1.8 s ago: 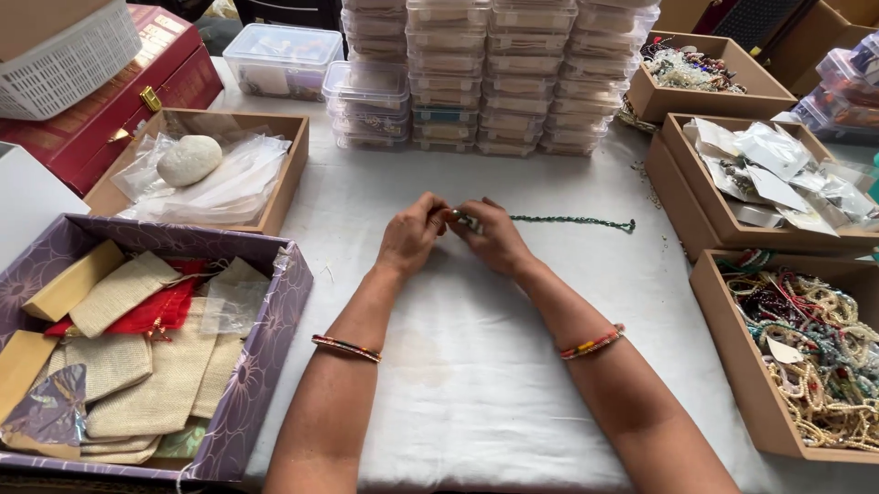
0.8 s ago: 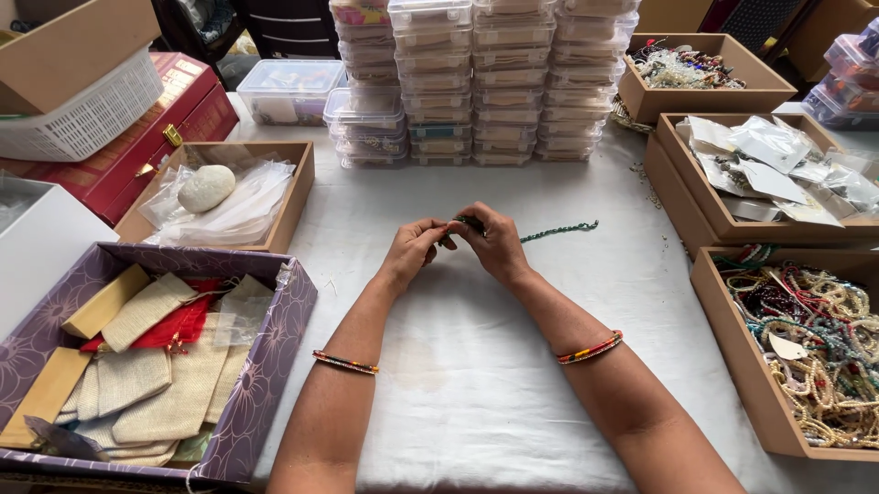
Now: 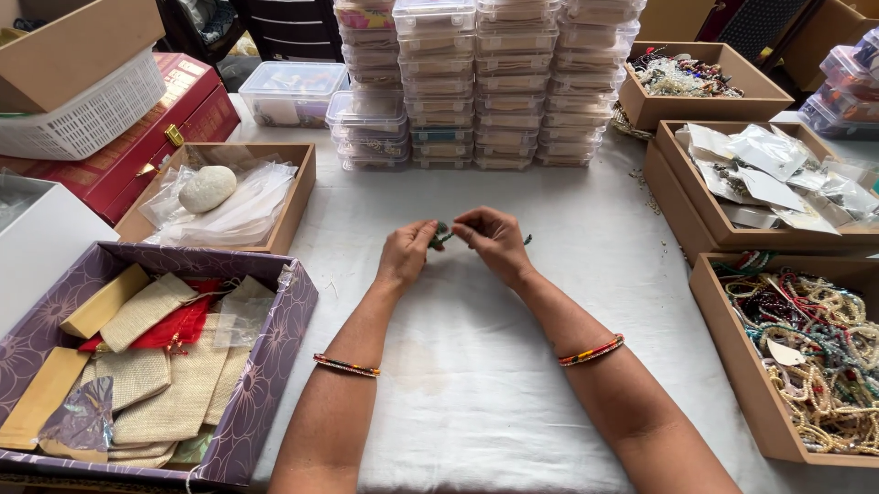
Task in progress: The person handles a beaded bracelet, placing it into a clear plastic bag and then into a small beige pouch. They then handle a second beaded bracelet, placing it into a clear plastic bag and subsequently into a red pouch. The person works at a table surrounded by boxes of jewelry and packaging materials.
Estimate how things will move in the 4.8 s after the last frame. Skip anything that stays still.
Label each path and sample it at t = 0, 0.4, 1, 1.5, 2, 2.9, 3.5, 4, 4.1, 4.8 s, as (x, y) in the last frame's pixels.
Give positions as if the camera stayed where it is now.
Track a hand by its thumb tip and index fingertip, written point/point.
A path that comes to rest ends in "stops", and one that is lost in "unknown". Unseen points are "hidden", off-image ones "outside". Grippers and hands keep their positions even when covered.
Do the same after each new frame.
green beaded bracelet: (441, 235) (436, 212) (452, 232) (451, 218) (439, 219) (448, 249) (450, 255) (454, 243) (459, 245) (457, 251)
left hand: (434, 220)/(443, 228) (428, 209)/(443, 206) (442, 234)/(455, 240) (442, 218)/(455, 217) (441, 220)/(445, 214) (438, 237)/(448, 240) (438, 234)/(447, 242) (454, 222)/(452, 224) (462, 226)/(459, 224) (457, 237)/(459, 230)
right hand: (453, 231)/(455, 225) (458, 222)/(463, 224) (454, 234)/(459, 227) (465, 218)/(468, 219) (452, 249)/(445, 244) (446, 246)/(450, 244) (448, 245)/(450, 241) (456, 235)/(463, 234) (462, 231)/(468, 230) (462, 239)/(465, 236)

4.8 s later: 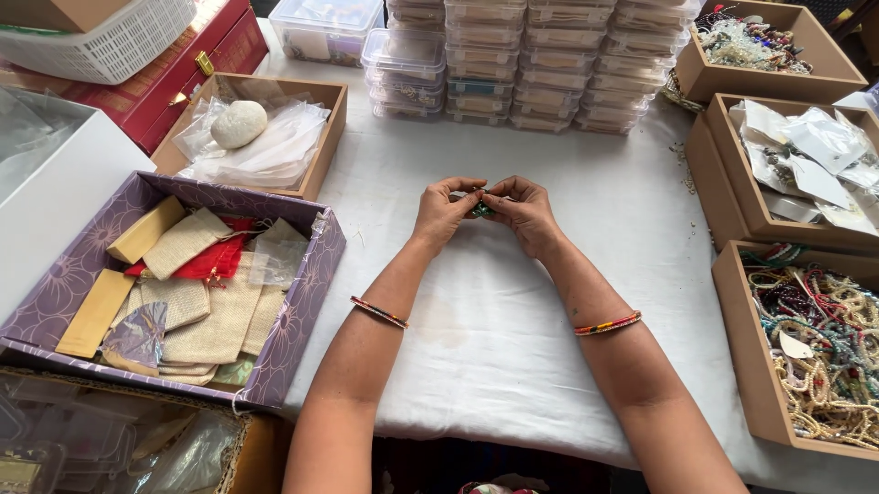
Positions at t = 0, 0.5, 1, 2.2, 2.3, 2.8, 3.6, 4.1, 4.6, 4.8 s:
green beaded bracelet: (481, 207) (485, 211) (484, 218) (476, 218) (475, 217) (478, 218) (482, 212) (489, 217) (493, 228) (492, 227)
small clear plastic bag: (276, 262) (276, 262) (276, 262) (468, 192) (459, 203) (452, 190) (484, 175) (487, 182) (487, 211) (481, 210)
left hand: (482, 192)/(485, 184) (484, 201)/(485, 191) (480, 199)/(483, 192) (438, 165)/(456, 167) (441, 173)/(454, 176) (445, 207)/(440, 202) (477, 196)/(471, 197) (474, 199)/(467, 200) (493, 250)/(497, 188) (486, 233)/(482, 195)
right hand: (488, 195)/(491, 191) (491, 195)/(490, 193) (486, 205)/(484, 200) (480, 213)/(479, 205) (480, 211)/(479, 204) (484, 210)/(481, 204) (489, 204)/(489, 198) (492, 199)/(492, 199) (493, 210)/(492, 209) (493, 207)/(492, 206)

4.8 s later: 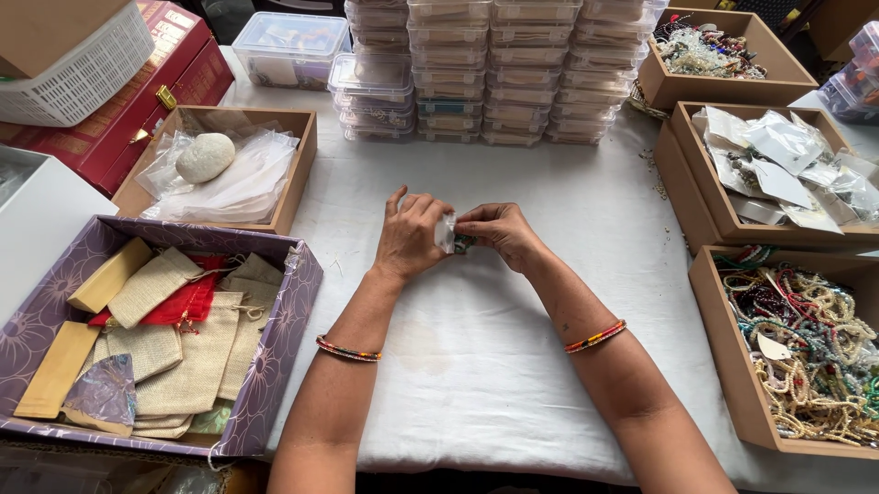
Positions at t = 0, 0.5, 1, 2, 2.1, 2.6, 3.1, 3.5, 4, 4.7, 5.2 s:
green beaded bracelet: (461, 243) (456, 213) (453, 226) (436, 237) (440, 241) (436, 237) (444, 250) (440, 250) (439, 252) (466, 218) (475, 205)
small clear plastic bag: (445, 232) (440, 219) (450, 226) (434, 221) (437, 224) (441, 227) (446, 235) (444, 237) (441, 238) (470, 216) (479, 205)
small beige burlap pouch: (152, 285) (152, 285) (152, 285) (152, 285) (152, 285) (152, 285) (152, 285) (91, 324) (85, 327) (424, 138) (428, 200)
left hand: (457, 250)/(449, 212) (474, 232)/(449, 205) (459, 224)/(448, 212) (439, 229)/(456, 195) (441, 227)/(443, 189) (395, 178)/(389, 168) (175, 210)/(155, 211) (171, 268)/(135, 252) (155, 270)/(126, 261) (409, 126)/(395, 133) (436, 225)/(439, 206)
right hand: (461, 223)/(461, 222) (462, 203)/(462, 197) (451, 220)/(450, 215) (457, 215)/(458, 184) (453, 223)/(455, 201) (443, 231)/(448, 227) (445, 233)/(442, 215) (443, 234)/(445, 231) (439, 235)/(441, 234) (477, 212)/(487, 183) (472, 204)/(482, 194)

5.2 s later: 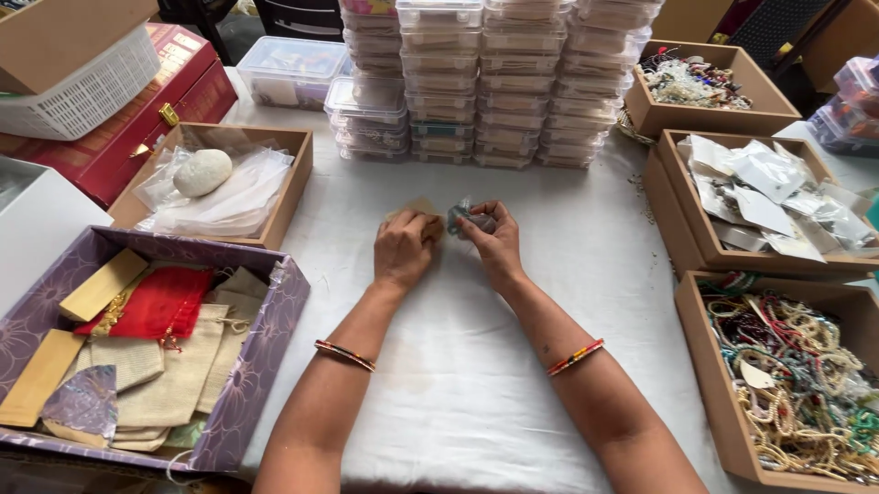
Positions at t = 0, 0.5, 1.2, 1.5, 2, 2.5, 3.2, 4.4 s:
green beaded bracelet: (466, 220) (425, 237) hidden hidden hidden hidden hidden hidden
small clear plastic bag: (470, 220) (435, 240) (430, 238) (430, 238) (435, 245) (440, 252) hidden hidden
small beige burlap pouch: (419, 213) (417, 215) (420, 219) (421, 218) (424, 222) (434, 218) (435, 229) (446, 235)
left hand: (429, 238)/(432, 220) (432, 235)/(437, 214) (428, 232)/(441, 214) (429, 235)/(440, 218) (423, 244)/(425, 218) (421, 243)/(421, 232) (431, 241)/(430, 222) (408, 242)/(409, 227)
right hand: (463, 218)/(473, 209) (440, 244)/(430, 239) (445, 239)/(437, 231) (447, 242)/(438, 235) (446, 245)/(442, 239) (448, 245)/(448, 235) (452, 243)/(454, 228) (485, 233)/(480, 226)

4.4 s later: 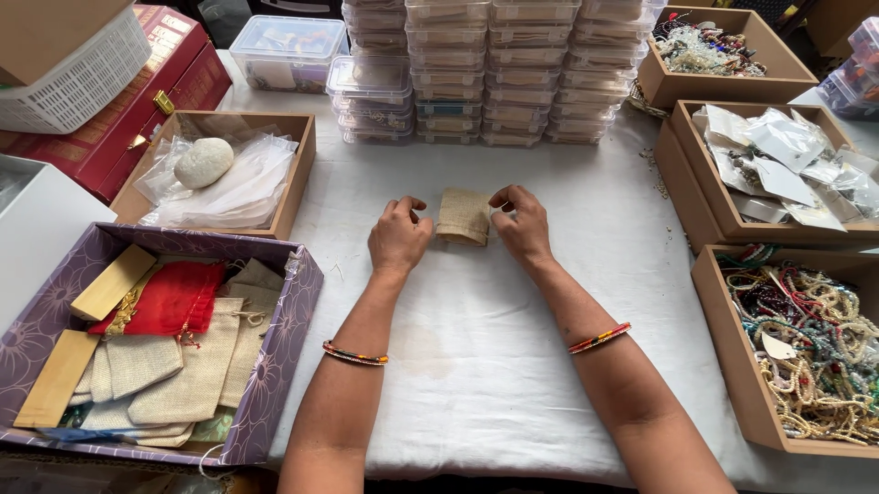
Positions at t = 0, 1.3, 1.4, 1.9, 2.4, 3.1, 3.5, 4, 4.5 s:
small beige burlap pouch: (463, 217) (457, 215) (456, 215) (458, 217) (457, 227) (459, 218) (460, 226) (464, 233) (461, 234)
left hand: (420, 225)/(420, 209) (425, 228)/(425, 215) (430, 222)/(428, 207) (449, 228)/(452, 222) (455, 239)/(454, 236) (455, 236)/(451, 233) (451, 247)/(454, 223) (449, 246)/(461, 212) (453, 246)/(465, 219)
right hand: (499, 213)/(493, 207) (466, 230)/(460, 224) (466, 233)/(461, 230) (474, 221)/(469, 222) (466, 236)/(465, 225) (463, 240)/(467, 238) (463, 244)/(468, 234) (465, 247)/(469, 227) (468, 249)/(465, 234)

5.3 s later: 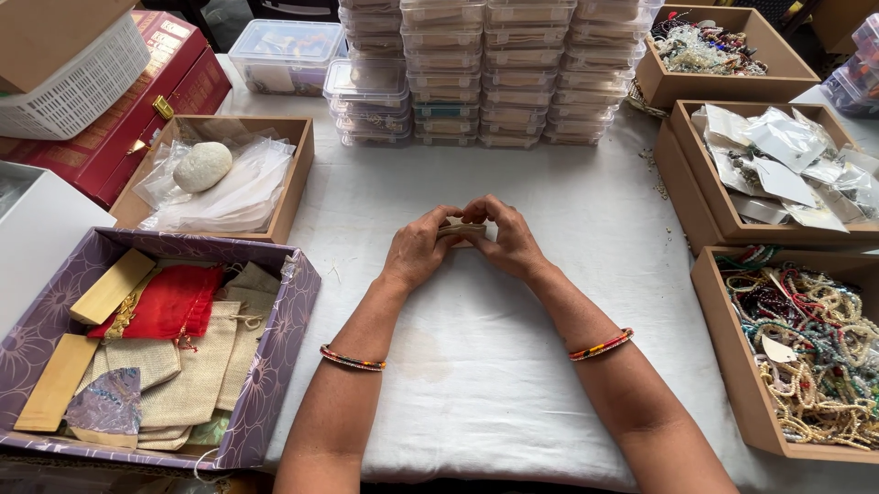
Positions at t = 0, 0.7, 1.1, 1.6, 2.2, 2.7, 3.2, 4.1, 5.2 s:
left hand: (454, 238)/(458, 214) (455, 241)/(461, 217) (462, 250)/(463, 214) (464, 247)/(464, 220) (454, 234)/(460, 209) (452, 238)/(455, 206) (460, 231)/(456, 194) (457, 236)/(449, 222) (440, 196)/(445, 200)
right hand: (464, 234)/(466, 216) (467, 233)/(466, 219) (468, 246)/(461, 202) (479, 246)/(468, 188) (465, 235)/(466, 204) (463, 235)/(461, 213) (470, 230)/(472, 210) (463, 237)/(470, 224) (455, 234)/(453, 209)

